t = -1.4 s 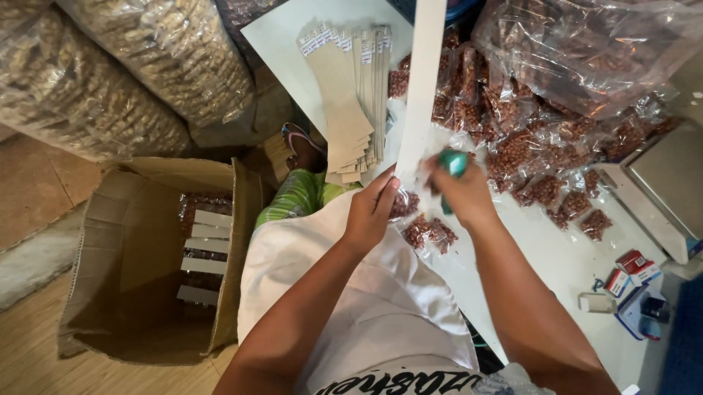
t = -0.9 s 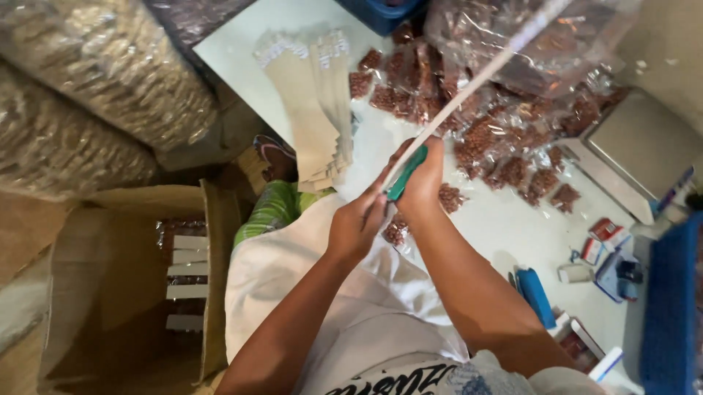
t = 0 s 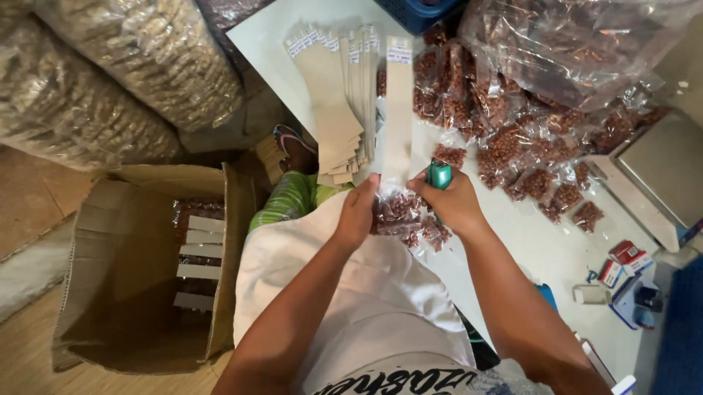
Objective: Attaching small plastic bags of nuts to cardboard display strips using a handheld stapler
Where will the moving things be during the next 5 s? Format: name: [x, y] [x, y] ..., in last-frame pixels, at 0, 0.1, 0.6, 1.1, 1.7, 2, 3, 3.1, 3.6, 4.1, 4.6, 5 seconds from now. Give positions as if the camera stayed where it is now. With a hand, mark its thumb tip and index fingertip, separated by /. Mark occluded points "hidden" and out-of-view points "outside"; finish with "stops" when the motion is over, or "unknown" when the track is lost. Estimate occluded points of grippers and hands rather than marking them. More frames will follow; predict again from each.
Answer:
green handheld stapler: [439, 178] [439, 174] [456, 155] [446, 177] [457, 212] [432, 189] [454, 189] [435, 244] [461, 208] [430, 187] [429, 184] [414, 182]
cardboard display strip with nut bags: [398, 129] [396, 121] [417, 101] [440, 122] [370, 146] [393, 139] [405, 147] [387, 175] [381, 164] [390, 163] [395, 158] [411, 155]
small plastic bag of nuts: [398, 205] [400, 203] [401, 198] [403, 223] [378, 225] [391, 230] [400, 254] [389, 259] [381, 254] [388, 257] hidden hidden
small plastic bag of nuts: [412, 235] [412, 235] [412, 235] [423, 230] [435, 224] [392, 214] [405, 232] [391, 236] [381, 233] [389, 241] [394, 241] [396, 247]
small plastic bag of nuts: [436, 234] [436, 234] [436, 234] [436, 234] [436, 234] [436, 234] [436, 234] [431, 230] [420, 214] [392, 221] [397, 221] [400, 227]
left hand: [380, 179]/[390, 181] [390, 181]/[392, 179] [389, 182]/[391, 160] [392, 205]/[392, 190] [379, 204]/[372, 193] [381, 187]/[389, 205] [389, 208]/[384, 197] [382, 207]/[378, 202] [383, 207]/[381, 192] [380, 200]/[392, 200] [385, 206]/[388, 192] [387, 210]/[389, 180]
right hand: [411, 185]/[417, 181] [410, 183]/[419, 179] [445, 136]/[441, 142] [435, 160]/[441, 167] [434, 223]/[434, 214] [409, 197]/[414, 196] [429, 203]/[437, 200] [433, 252]/[437, 238] [437, 221]/[437, 213] [406, 203]/[413, 193] [407, 195]/[416, 189] [427, 140]/[417, 150]

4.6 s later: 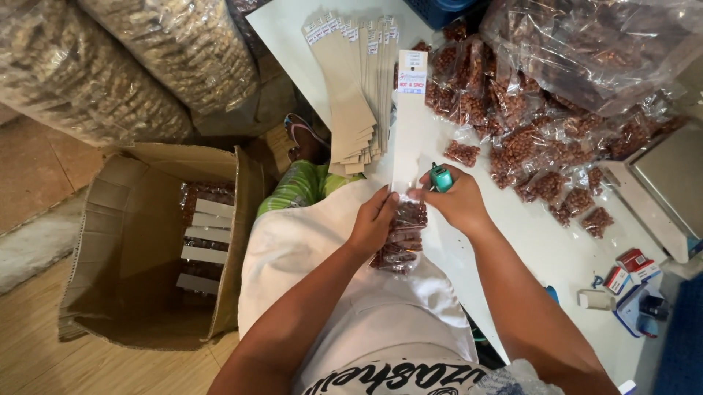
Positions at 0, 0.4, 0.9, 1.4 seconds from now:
green handheld stapler: [442, 179] [426, 176] [528, 157] [467, 185]
cardboard display strip with nut bags: [409, 151] [426, 148] [404, 191] [391, 161]
small plastic bag of nuts: [403, 234] [405, 240] [408, 249] [391, 233]
small plastic bag of nuts: [409, 214] [413, 218] [413, 223] [391, 210]
small plastic bag of nuts: hidden hidden [505, 170] [423, 215]
left hand: [396, 199]/[399, 186] [399, 202]/[402, 173] [394, 199]/[393, 195] [388, 187]/[383, 175]
right hand: [419, 189]/[428, 184] [443, 134]/[431, 144] [508, 169]/[530, 152] [445, 195]/[446, 187]

